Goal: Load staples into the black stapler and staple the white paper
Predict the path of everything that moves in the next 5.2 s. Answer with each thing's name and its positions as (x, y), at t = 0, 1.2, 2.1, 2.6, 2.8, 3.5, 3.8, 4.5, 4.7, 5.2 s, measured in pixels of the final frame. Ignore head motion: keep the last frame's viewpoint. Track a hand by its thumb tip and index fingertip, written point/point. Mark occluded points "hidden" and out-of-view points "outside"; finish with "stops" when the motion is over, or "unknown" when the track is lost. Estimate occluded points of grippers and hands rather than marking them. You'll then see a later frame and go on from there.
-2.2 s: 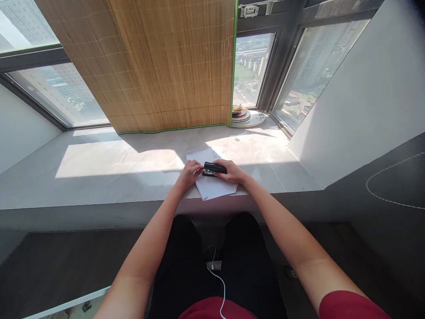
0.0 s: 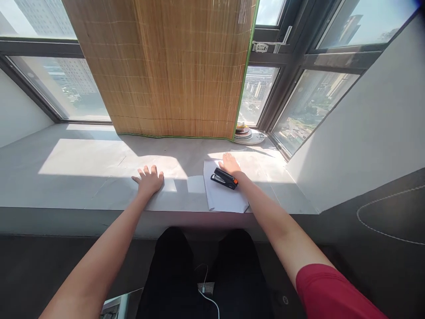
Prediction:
black stapler: (224, 178) (224, 178) (200, 174) (235, 170) (236, 172) (238, 174) stops
white paper: (225, 188) (172, 188) (198, 189) (199, 188) (200, 188) (209, 192) stops
left hand: (161, 173)/(157, 169) (151, 170)/(155, 166) (156, 171)/(160, 169) (195, 162)/(197, 160) (207, 163)/(207, 163) (209, 160)/(211, 162) (211, 163)/(213, 163) (218, 182)/(224, 182) stops
right hand: (216, 163)/(217, 158) (189, 164)/(189, 169) (205, 179)/(204, 174) (234, 172)/(232, 165) (234, 172)/(231, 166) (231, 173)/(229, 166) (231, 173)/(228, 165) stops

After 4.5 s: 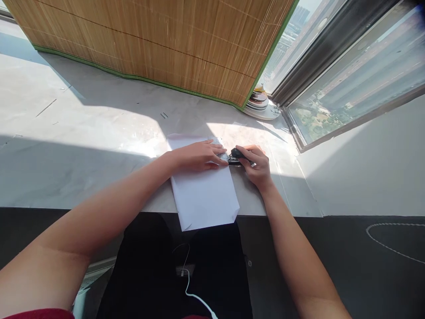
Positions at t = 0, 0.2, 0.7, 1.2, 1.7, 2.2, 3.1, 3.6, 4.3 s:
black stapler: (240, 157) (240, 158) (239, 157) (238, 157) (238, 158) (238, 158) (245, 148) (216, 160) (212, 164)
white paper: (203, 183) (203, 183) (203, 183) (203, 183) (203, 183) (203, 183) (206, 176) (206, 173) (201, 175)
left hand: (217, 167)/(227, 170) (218, 166)/(229, 169) (218, 166)/(228, 172) (217, 165)/(229, 172) (218, 165)/(228, 173) (215, 165)/(227, 172) (201, 156)/(207, 155) (187, 158)/(199, 151) (174, 133)/(184, 138)
right hand: (241, 157)/(233, 148) (241, 157)/(233, 148) (240, 157)/(232, 148) (240, 157)/(231, 150) (240, 157)/(230, 151) (241, 160)/(230, 151) (250, 154)/(249, 136) (221, 167)/(215, 148) (227, 160)/(217, 152)

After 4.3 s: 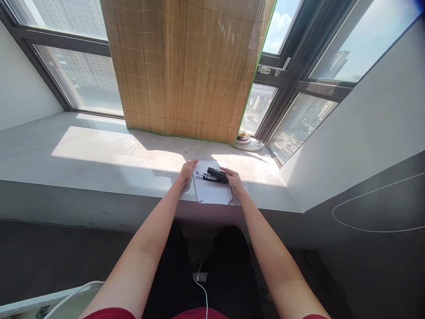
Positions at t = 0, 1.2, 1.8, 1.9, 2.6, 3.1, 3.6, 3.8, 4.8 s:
strip of staples: (187, 152) (187, 152) (187, 152) (187, 152) (187, 152) (187, 152) (186, 157) (185, 159) (200, 173)
strip of staples: hidden (179, 166) (206, 162) (210, 161) (238, 157) stops
left hand: (194, 158)/(199, 161) (175, 158)/(184, 152) (176, 155)/(187, 151) (176, 155)/(187, 151) (176, 157)/(178, 157) (184, 159)/(183, 159) (187, 156)/(187, 155) (189, 161)/(189, 162) (203, 173)/(203, 174)
right hand: (224, 171)/(219, 168) (212, 177)/(216, 174) (178, 165)/(174, 167) (180, 165)/(175, 168) (242, 159)/(239, 158) (235, 170)/(235, 164) (236, 169)/(235, 165) (236, 169)/(235, 165) (218, 180)/(215, 174)

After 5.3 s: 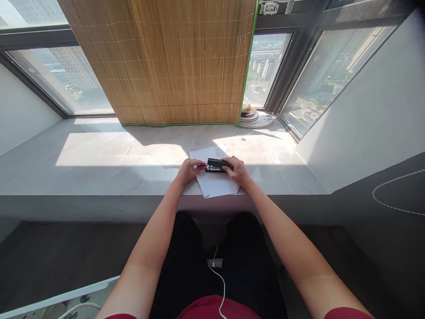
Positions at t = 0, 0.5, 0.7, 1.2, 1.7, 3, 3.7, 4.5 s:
black stapler: (218, 165) (219, 165) (219, 165) (218, 172) (238, 157) (242, 157) stops
left hand: (204, 167)/(207, 166) (204, 166)/(207, 166) (206, 167)/(207, 166) (207, 175)/(206, 166) (204, 163)/(204, 163) (225, 171)/(231, 162) (227, 170)/(236, 166) (227, 170)/(236, 167)
right hand: (223, 167)/(219, 161) (223, 167)/(219, 161) (223, 166)/(219, 160) (221, 169)/(218, 165) (238, 160)/(237, 153) (244, 156)/(237, 149) (245, 157)/(235, 151) (247, 160)/(234, 153)

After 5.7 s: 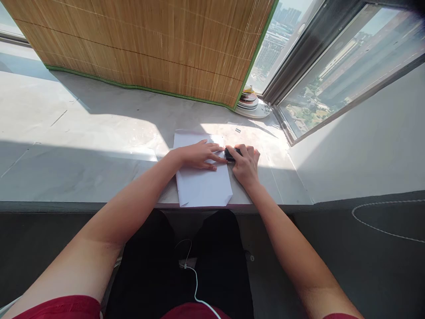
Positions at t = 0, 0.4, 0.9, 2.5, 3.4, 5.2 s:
black stapler: (232, 154) (234, 153) (241, 148) (200, 149) (241, 156) (140, 149)
white paper: (202, 172) (202, 172) (202, 172) (202, 172) (241, 174) (138, 169)
left hand: (216, 169)/(226, 166) (215, 168)/(227, 165) (216, 169)/(226, 159) (151, 138)/(148, 128) (151, 137)/(147, 128) (94, 142)/(101, 132)
right hand: (236, 161)/(225, 147) (238, 158)/(228, 145) (250, 152)/(244, 140) (245, 155)/(243, 165) (256, 152)/(253, 152) (161, 114)/(164, 123)

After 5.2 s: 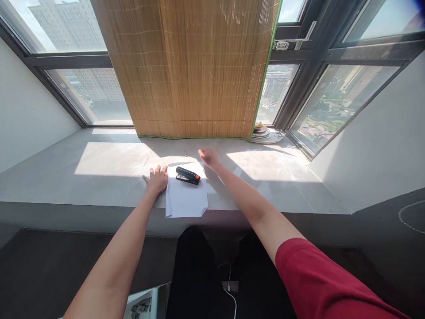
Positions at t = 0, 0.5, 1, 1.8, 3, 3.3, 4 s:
black stapler: (188, 175) (188, 175) (185, 174) (232, 172) (230, 178) (230, 179) (197, 181)
white paper: (186, 190) (186, 190) (187, 190) (232, 188) stops
left hand: (165, 172)/(166, 167) (165, 173)/(166, 167) (165, 174)/(166, 167) (199, 178)/(202, 173) (206, 178)/(211, 175) (202, 175)/(206, 171) (178, 174)/(188, 165)

